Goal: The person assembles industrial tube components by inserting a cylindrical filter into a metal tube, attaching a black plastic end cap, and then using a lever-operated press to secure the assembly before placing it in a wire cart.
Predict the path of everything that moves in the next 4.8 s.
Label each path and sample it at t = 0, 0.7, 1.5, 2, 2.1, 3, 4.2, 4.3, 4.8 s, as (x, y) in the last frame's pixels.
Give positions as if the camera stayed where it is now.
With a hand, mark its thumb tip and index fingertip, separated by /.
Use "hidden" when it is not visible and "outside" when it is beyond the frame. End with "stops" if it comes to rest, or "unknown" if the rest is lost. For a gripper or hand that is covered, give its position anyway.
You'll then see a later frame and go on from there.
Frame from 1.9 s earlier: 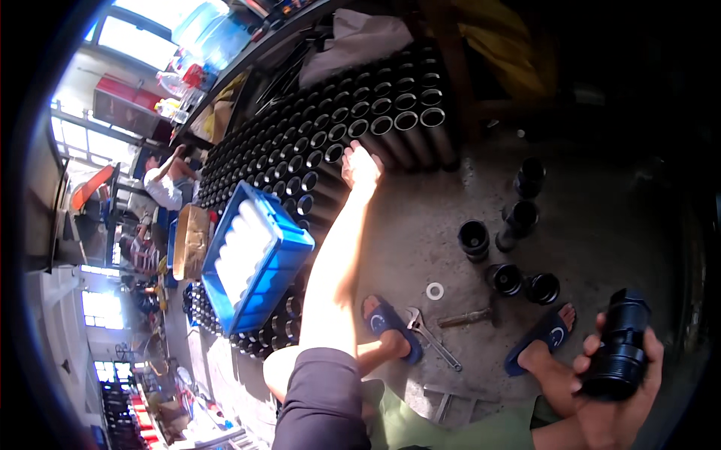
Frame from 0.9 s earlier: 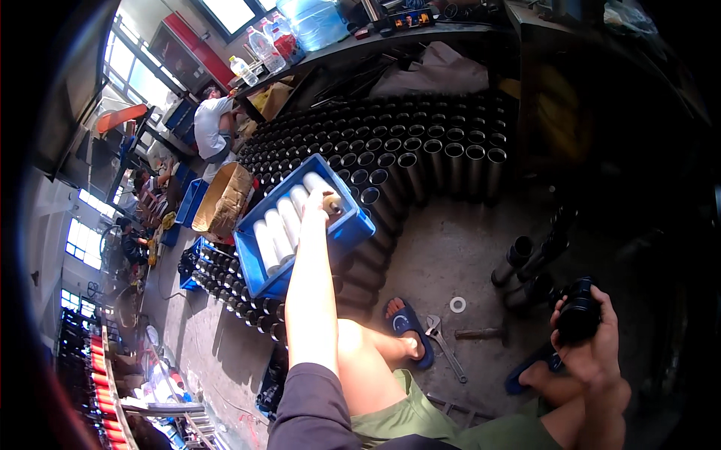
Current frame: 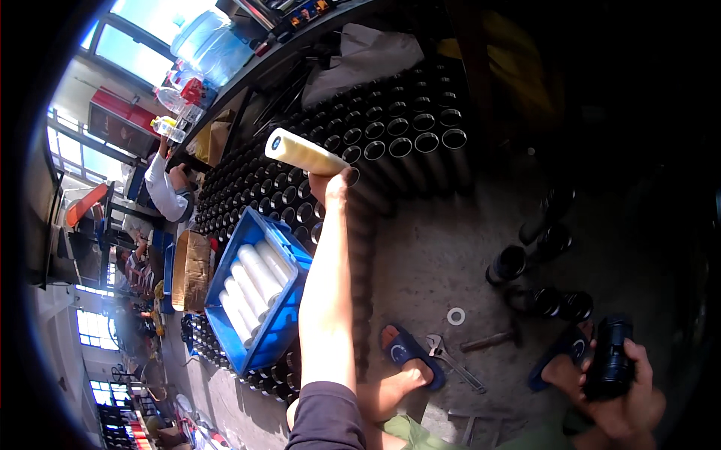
black plastic end cap: (609, 358) (615, 340) (608, 346) (588, 357) (589, 354) (586, 339) (578, 354) stops
white cylindrical filter: (306, 153) (323, 152) (355, 178) (409, 267) (429, 281) (461, 333) (430, 339) (428, 338) (449, 341)
steel tube with black base: (367, 193) (373, 188) (376, 215) (443, 301) (452, 313) stops
left hand: (354, 164)/(332, 160) (362, 166)/(335, 164) (386, 196)/(359, 188) (438, 294)/(415, 285) (449, 308)/(425, 298) (464, 331)/(425, 291) (419, 325)/(412, 310) (414, 324)/(407, 311) (449, 335)/(446, 323)
right hand: (632, 333)/(599, 341) (633, 319)/(598, 326) (628, 324)/(593, 332) (608, 333)/(574, 340) (605, 331)/(571, 338) (598, 317)/(573, 322) (596, 338)/(565, 332) (596, 338)/(565, 333) (594, 341)/(565, 341)

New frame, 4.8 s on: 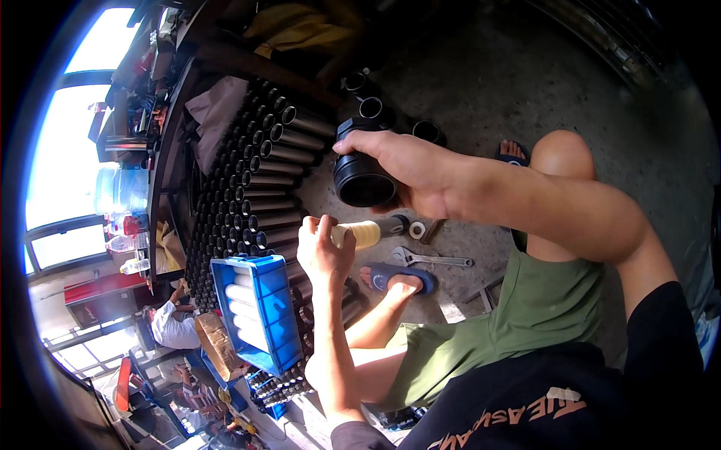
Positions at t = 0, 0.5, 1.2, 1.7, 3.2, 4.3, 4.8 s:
black plastic end cap: (363, 164) (370, 162) (381, 191) (262, 220) (340, 225) (344, 107) (374, 98)
white cylindrical filter: (354, 236) (345, 238) (347, 236) (347, 236) (347, 236) (335, 231) (320, 162)
steel tube with black base: (390, 226) (390, 226) (390, 226) (390, 226) (390, 226) (355, 243) (352, 216)
left hand: (347, 231)/(333, 225) (340, 229)/(329, 225) (300, 235)/(267, 230) (242, 275)/(244, 271) (289, 266)/(285, 256) (355, 239)/(334, 229) (371, 217)/(338, 206)
right hand: (336, 145)/(343, 163) (343, 144)/(352, 161) (375, 215)/(369, 180) (281, 245)/(248, 212) (344, 243)/(331, 217) (323, 135)/(331, 86) (336, 104)/(340, 59)

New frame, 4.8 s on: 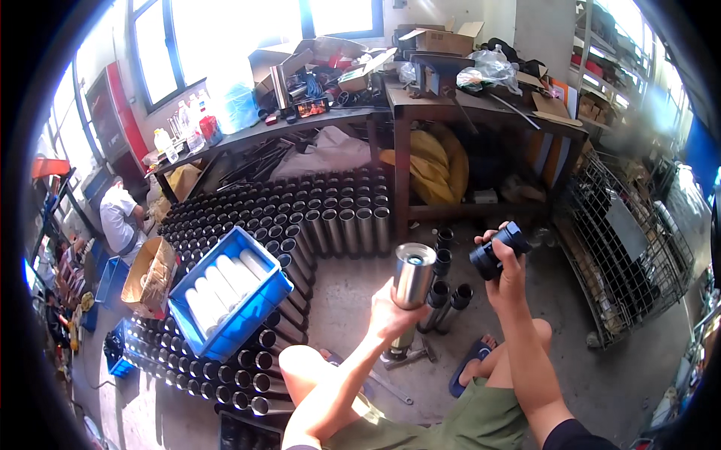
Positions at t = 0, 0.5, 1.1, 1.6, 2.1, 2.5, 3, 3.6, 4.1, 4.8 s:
black plastic end cap: (499, 250) (461, 238) (473, 252) (452, 227) (406, 213) (395, 216) (428, 228) (472, 251) (428, 280) (421, 293)
steel tube with black base: (408, 298) (420, 298) (446, 347) (443, 324) (416, 310) (417, 311) (417, 313) (442, 331) (404, 320) (404, 320)
left hand: (424, 305)/(405, 286) (428, 311)/(411, 288) (443, 370)/(468, 337) (457, 325)/(452, 309) (425, 300)/(418, 296) (425, 299)/(420, 299) (427, 307)/(410, 300) (451, 334)/(431, 321) (406, 327)/(394, 314) outside
right hand: (491, 241)/(497, 226) (445, 228)/(439, 225) (478, 263)/(438, 229) (465, 216)/(421, 203) (384, 214)/(422, 186) (370, 232)/(404, 195) (397, 240)/(441, 205) (444, 240)/(455, 232) (400, 278)/(408, 268) (407, 299)/(408, 280)

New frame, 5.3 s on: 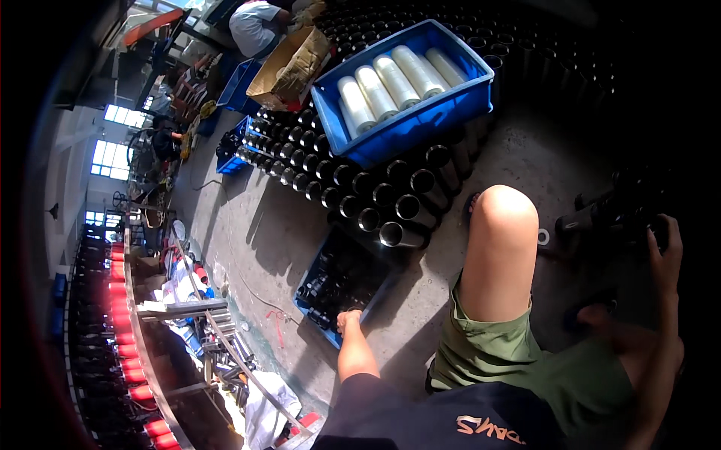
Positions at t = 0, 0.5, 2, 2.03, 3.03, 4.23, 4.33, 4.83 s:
black plastic end cap: (658, 232) (638, 227) (606, 213) stops
steel tube with black base: (603, 227) (594, 224) (578, 223) stops
black plastic end cap: hidden (344, 306) hidden hidden hidden (714, 277) stops
white cylindrical filter: hidden hidden (434, 0) outside (599, 60) (595, 61) (600, 62) (592, 65)
left hand: (354, 313)/(346, 319) (338, 305)/(336, 303) (445, 10)/(447, 10) (461, 5)/(464, 6) (609, 77)/(599, 60) (611, 83)/(596, 59) (611, 83)/(598, 60) (604, 97)/(588, 70)
right hand: (655, 231)/(660, 215) (638, 225)/(645, 213) unknown

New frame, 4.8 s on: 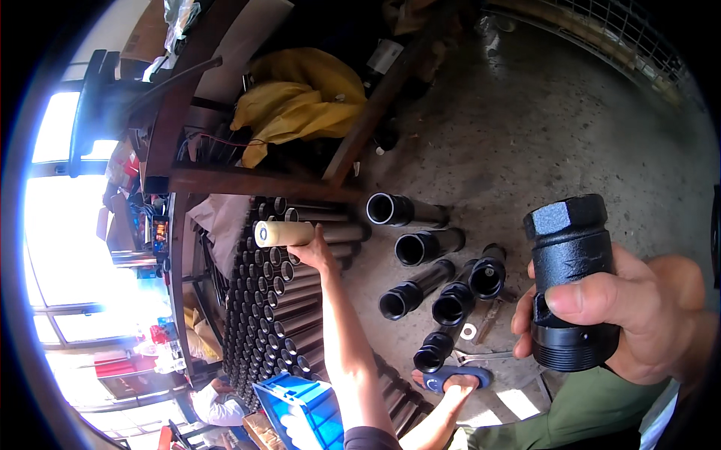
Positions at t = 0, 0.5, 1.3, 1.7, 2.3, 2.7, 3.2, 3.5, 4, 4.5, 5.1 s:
black plastic end cap: (571, 283) (508, 289) (489, 315) outside (435, 449) (414, 397) outside (447, 367) (483, 378) (521, 412) (472, 327)
white cylindrical filter: (284, 234) (288, 267) (329, 413) (412, 439) hidden hidden hidden hidden hidden hidden hidden
steel tube with black base: (339, 234) (344, 255) (404, 407) (437, 401) (485, 408) (480, 377) (523, 380) (512, 355) (538, 361) (539, 400) (510, 353)
left hand: (319, 225)/(291, 235) (327, 251)/(300, 259) (402, 423)/(384, 422) (446, 448)/(406, 440) outside outside/(443, 426) outside (502, 443)/(474, 421) outside/(496, 430) outside (503, 427)/(493, 395)
right hand: (551, 311)/(527, 280) (497, 331)/(489, 336) (451, 435)/(446, 407) outside outside outside outside outside/(357, 434) outside/(371, 440) outside (443, 424)/(433, 386)

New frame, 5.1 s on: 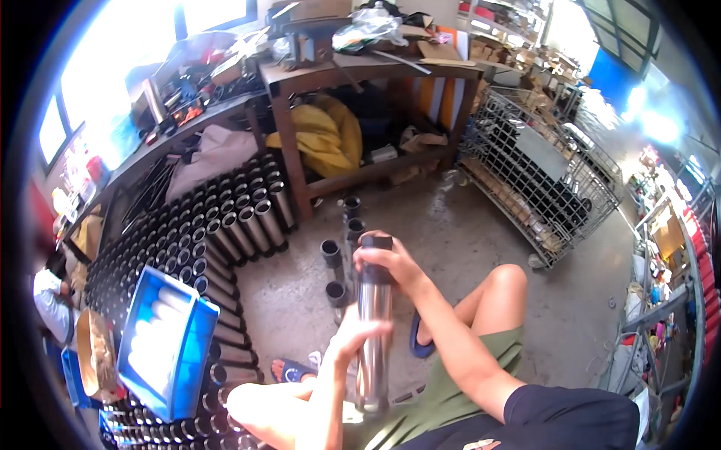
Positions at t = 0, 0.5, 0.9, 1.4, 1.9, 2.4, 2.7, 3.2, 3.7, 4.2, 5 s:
black plastic end cap: (375, 259) (322, 277) (294, 270) (298, 275) stops
steel tube with black base: (373, 346) (370, 341) (333, 313) (313, 297) stops
left hand: (384, 325)/(377, 306) (368, 328)/(343, 318) (332, 314)/(299, 308) (394, 372)/(388, 368) (410, 377)/(401, 367) (384, 382)/(375, 377) (388, 380)/(380, 377) (394, 371)/(387, 370) (409, 345)/(405, 348) (237, 448)/outside outside
right hand: (370, 253)/(367, 239) (306, 267)/(314, 250) (277, 255)/(274, 242) (289, 268)/(292, 257) (281, 345)/(267, 342) (343, 424)/(329, 418) (352, 420)/(343, 417) (352, 409)/(345, 408) (318, 372)/(323, 359) (349, 287)/(341, 283) (339, 294)/(334, 289)

